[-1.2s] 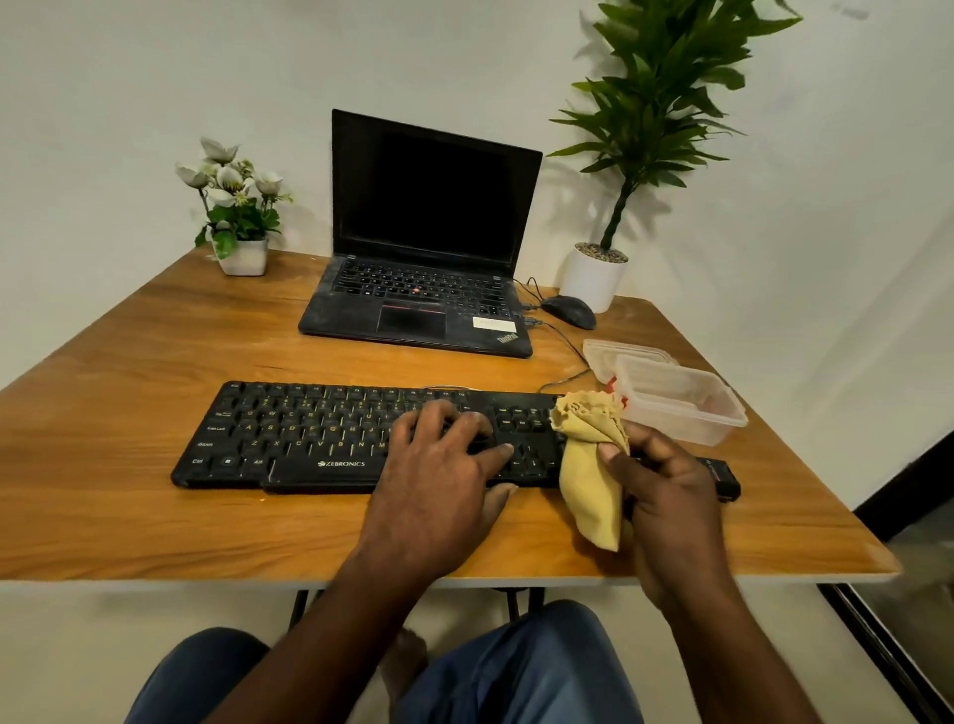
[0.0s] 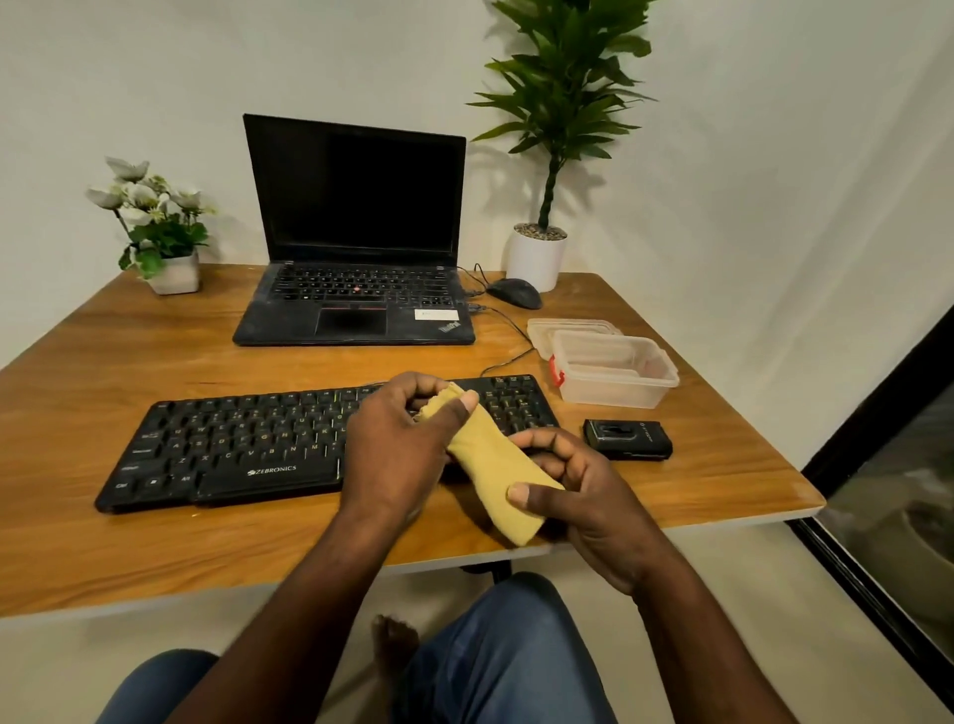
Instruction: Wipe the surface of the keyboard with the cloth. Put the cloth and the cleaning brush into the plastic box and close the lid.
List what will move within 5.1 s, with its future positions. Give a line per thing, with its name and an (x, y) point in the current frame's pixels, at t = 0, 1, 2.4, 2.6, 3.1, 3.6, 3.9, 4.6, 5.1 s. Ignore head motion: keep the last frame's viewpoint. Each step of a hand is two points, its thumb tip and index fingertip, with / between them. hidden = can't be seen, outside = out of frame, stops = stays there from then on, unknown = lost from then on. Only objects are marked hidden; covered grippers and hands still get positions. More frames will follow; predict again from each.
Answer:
yellow cloth: (492, 463) (562, 482) (562, 482) (517, 442) (554, 476) (639, 379) (647, 310) (610, 367) (600, 368)
black external keyboard: (328, 440) (344, 433) (349, 368) stops
left hand: (466, 393)/(455, 392) (395, 487)/(393, 481) (360, 419)/(347, 407) (426, 421)/(406, 425) (534, 446)/(506, 441) (594, 359)/(587, 326) (611, 323)/(603, 283) (594, 367)/(580, 349) (575, 351)/(582, 337)
right hand: (509, 491)/(512, 441) (428, 500)/(427, 480) (408, 420)/(423, 394) (515, 430)/(520, 414) (559, 485)/(592, 452) (674, 371)/(690, 357) (676, 289)/(692, 266) (639, 359)/(625, 336) (629, 366)/(618, 365)

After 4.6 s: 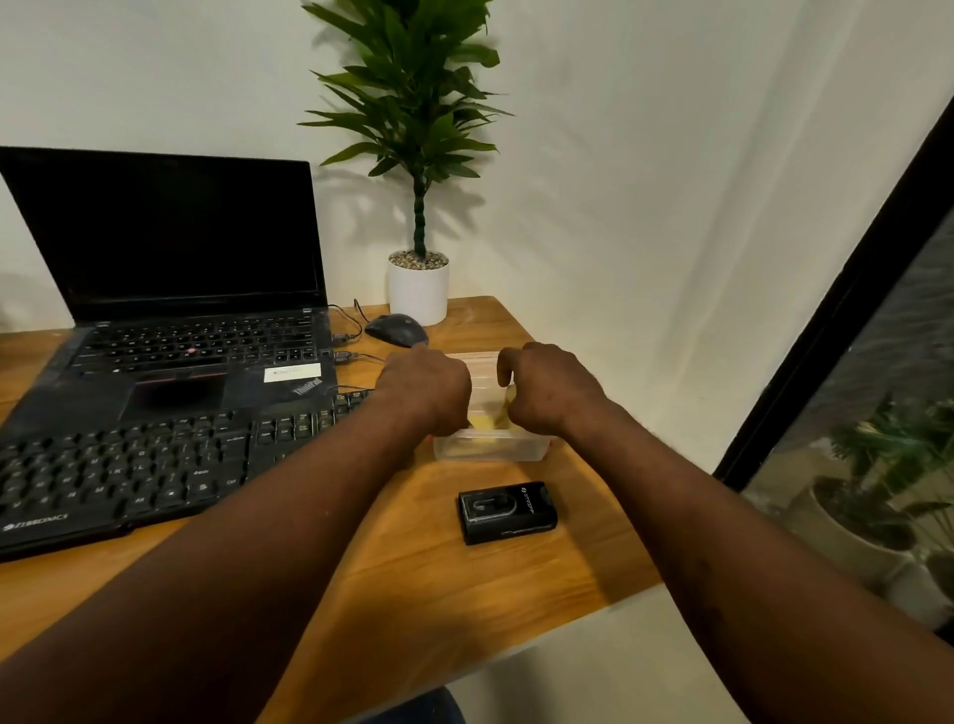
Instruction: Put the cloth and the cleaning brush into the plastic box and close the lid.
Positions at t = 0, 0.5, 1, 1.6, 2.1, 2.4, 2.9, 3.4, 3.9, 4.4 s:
black rectangular cleaning brush: (507, 512) (507, 512) (507, 512) (501, 511) (500, 406) (498, 410) (491, 414) stops
clear plastic lid: (481, 367) (481, 367) (481, 367) (481, 367) (481, 367) (481, 367) (481, 367) (482, 354) (495, 395) (489, 402)
left hand: (472, 420)/(458, 398) (449, 404)/(459, 384) (446, 414)/(457, 416) (509, 533)/(481, 468) (486, 426)/(475, 371) (483, 416)/(475, 389) (427, 359)/(416, 367) (418, 348)/(422, 356) (423, 379)/(434, 382) (441, 402)/(422, 378)
right hand: (519, 406)/(504, 379) (509, 415)/(499, 414) (507, 417)/(511, 401) (518, 506)/(532, 466) (519, 429)/(519, 382) (515, 424)/(512, 396) (540, 341)/(545, 368) (537, 364)/(538, 348) (585, 402)/(561, 408) (549, 427)/(558, 412)

